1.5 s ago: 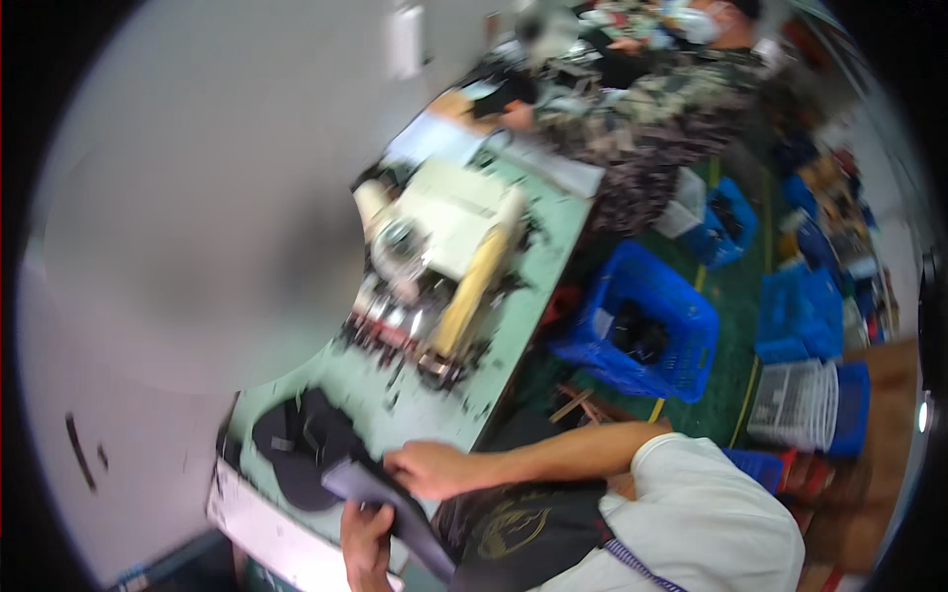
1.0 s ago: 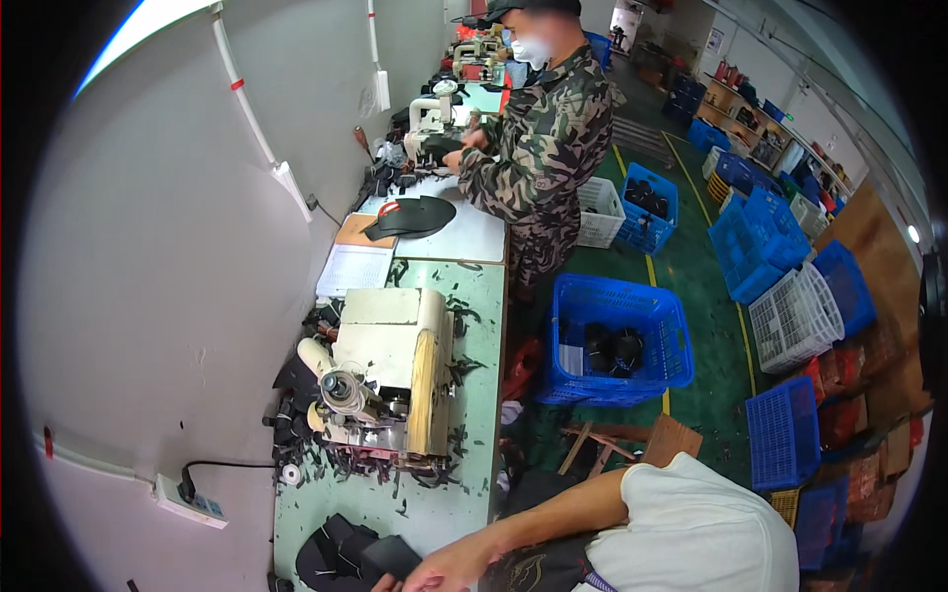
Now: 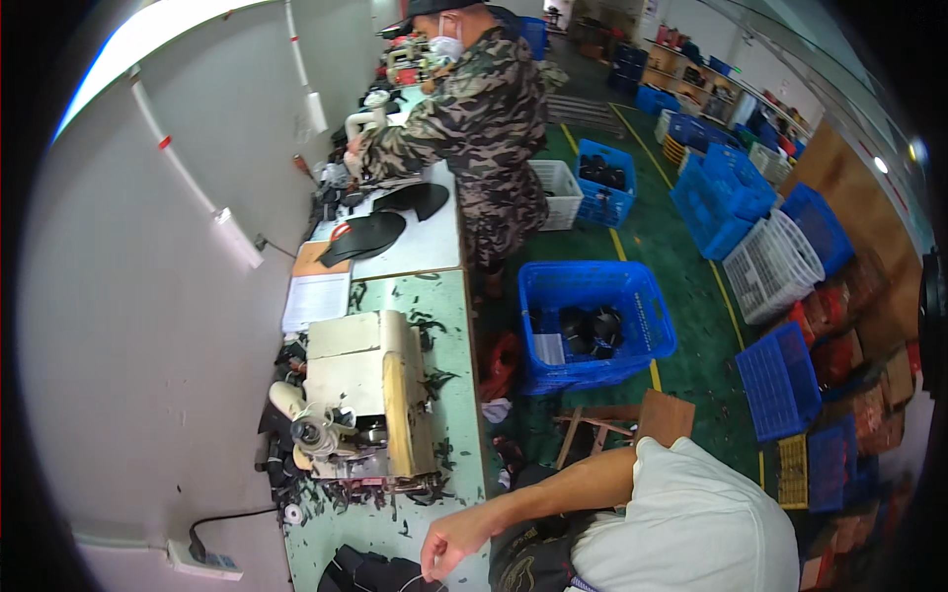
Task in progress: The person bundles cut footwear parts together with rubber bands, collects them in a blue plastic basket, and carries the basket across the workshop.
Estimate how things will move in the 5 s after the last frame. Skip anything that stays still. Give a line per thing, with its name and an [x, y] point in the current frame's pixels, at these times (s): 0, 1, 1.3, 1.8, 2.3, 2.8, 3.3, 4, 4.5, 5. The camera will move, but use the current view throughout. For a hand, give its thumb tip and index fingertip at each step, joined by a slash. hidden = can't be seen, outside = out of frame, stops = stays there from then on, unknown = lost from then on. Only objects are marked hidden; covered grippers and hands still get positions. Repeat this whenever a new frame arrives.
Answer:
small bundle of black footwear parts: [424, 586] [594, 322] [580, 337] stops
thick stack of black U-shaped footwear parts: [373, 574] [373, 574] [373, 574] [373, 574] outside outside [375, 575] [393, 538] [377, 553] [401, 559]
left hand: [421, 589]/[424, 578] outside outside outside outside outside [405, 590]/[374, 581] outside outside outside
right hand: [433, 577]/[431, 579] [546, 435]/[543, 435] [465, 510]/[460, 502] [430, 569]/[425, 560] [390, 556]/[398, 533] [399, 555]/[384, 544] [375, 578]/[369, 574] [377, 570]/[393, 569] [419, 553]/[422, 551] [392, 591]/[395, 578]

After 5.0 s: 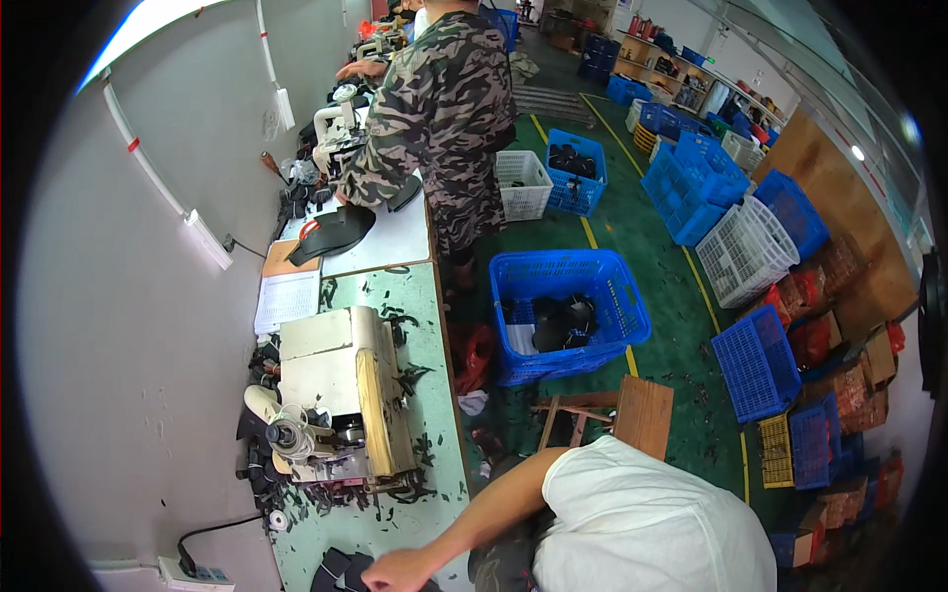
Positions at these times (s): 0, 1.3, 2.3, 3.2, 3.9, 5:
thick stack of black U-shaped footwear parts: [385, 579] [421, 579] outside outside outside outside
left hand: outside [435, 586]/[423, 585] outside outside outside outside
right hand: outside/[386, 588] [419, 569]/[416, 567] outside outside outside outside

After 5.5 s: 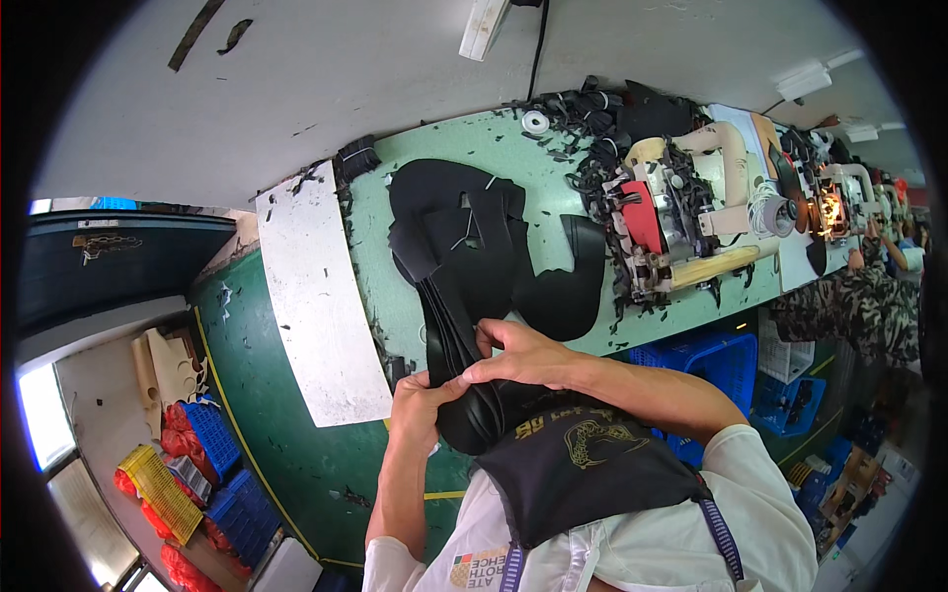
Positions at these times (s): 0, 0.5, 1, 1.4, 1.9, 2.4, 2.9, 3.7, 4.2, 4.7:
thick stack of black U-shaped footwear parts: [464, 370] [469, 367] [467, 349] [469, 345] [273, 328] [449, 272] [453, 266] [515, 307] [562, 318] [572, 402]
left hand: [465, 378]/[466, 371] [470, 373]/[469, 362] [467, 368]/[439, 337] [476, 372]/[454, 331] [222, 343]/[225, 326] [419, 293]/[403, 278] [437, 280]/[401, 282] [428, 297]/[437, 270] [493, 323]/[454, 275] [565, 403]/[546, 353]
right hand: [471, 374]/[490, 360] [478, 367]/[495, 359] [489, 352]/[499, 325] [485, 358]/[488, 323] [588, 272]/[591, 248] [579, 285]/[611, 272] [567, 284]/[572, 266] [577, 284]/[555, 271] [604, 304]/[582, 268] [595, 350]/[580, 326]

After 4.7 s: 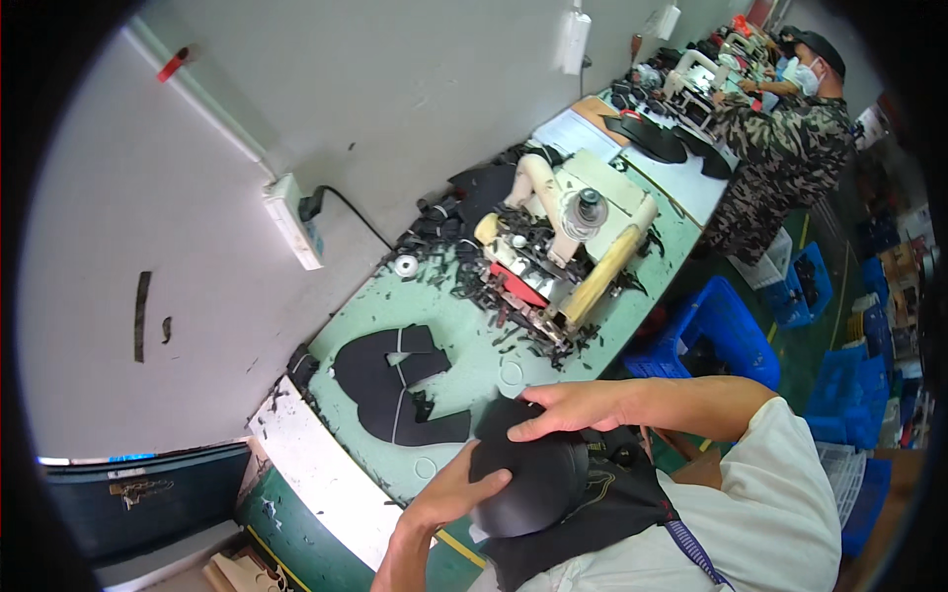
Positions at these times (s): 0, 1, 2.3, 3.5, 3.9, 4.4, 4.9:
thick stack of black U-shaped footwear parts: [526, 469] [480, 474] [598, 388] [605, 355] [607, 355] [604, 345] [607, 346]
left hand: [511, 475]/[494, 442] [389, 449]/[323, 383] [520, 331]/[507, 327] [534, 313]/[525, 318] stops
right hand: [502, 427]/[506, 408] [529, 444]/[486, 417] [627, 357]/[599, 352] [637, 331]/[612, 324] [641, 329]/[615, 321] [644, 324]/[617, 314] [648, 325]/[621, 315]

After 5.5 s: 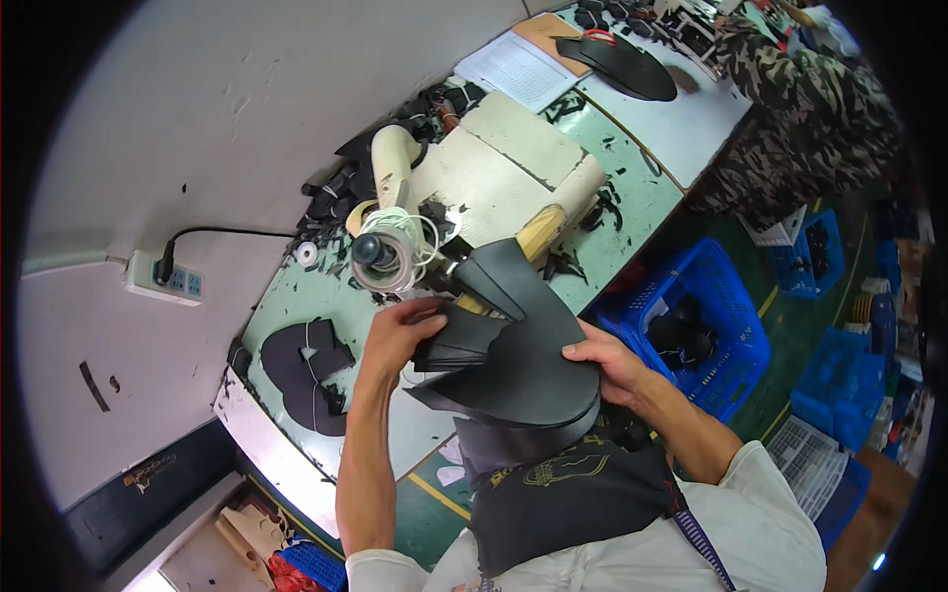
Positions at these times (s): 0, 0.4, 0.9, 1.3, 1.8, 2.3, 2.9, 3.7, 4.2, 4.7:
thick stack of black U-shaped footwear parts: [518, 361] [516, 356] [521, 361] [521, 361] [521, 360] [528, 356] [531, 351] [525, 348] [529, 348] [538, 352]
left hand: [442, 313]/[439, 303] [442, 304]/[440, 296] [443, 304]/[431, 308] [432, 312]/[428, 312] [437, 314]/[429, 314] [437, 317]/[426, 309] [445, 320]/[441, 304] [443, 304]/[433, 303] [441, 310]/[435, 309] [470, 349]/[468, 337]
right hand: [567, 351]/[542, 321] [573, 347]/[546, 319] [579, 358]/[553, 322] [578, 359]/[546, 332] [577, 359]/[547, 321] [582, 355]/[551, 319] [586, 355]/[553, 324] [585, 347]/[550, 321] [582, 357]/[552, 328] [590, 364]/[559, 322]

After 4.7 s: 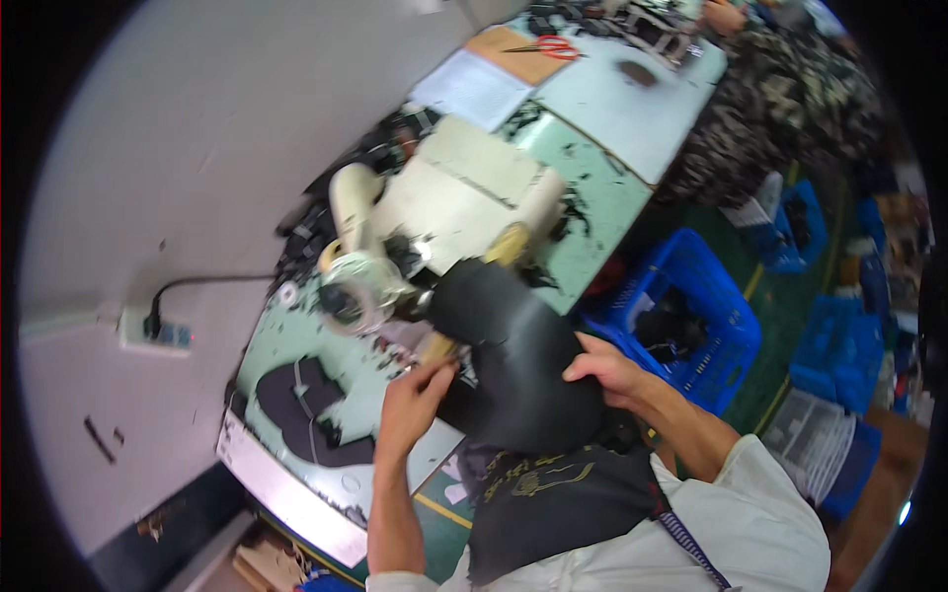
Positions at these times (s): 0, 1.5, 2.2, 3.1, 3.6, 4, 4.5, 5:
thick stack of black U-shaped footwear parts: [518, 367] [608, 375] [587, 411] [489, 409] [476, 383] [481, 392] stops
left hand: [451, 372]/[450, 360] [549, 467]/[561, 371] [339, 500]/[381, 385] [403, 354]/[401, 349] [400, 343]/[402, 334] [410, 340]/[399, 342] [410, 344]/[409, 334] [411, 337]/[411, 335]
right hand: [570, 374]/[536, 336] [621, 394]/[579, 339] [566, 420]/[524, 428] [535, 389]/[520, 398] [524, 378]/[514, 385] [534, 381]/[518, 386] [539, 380]/[521, 391] [539, 382]/[519, 394]

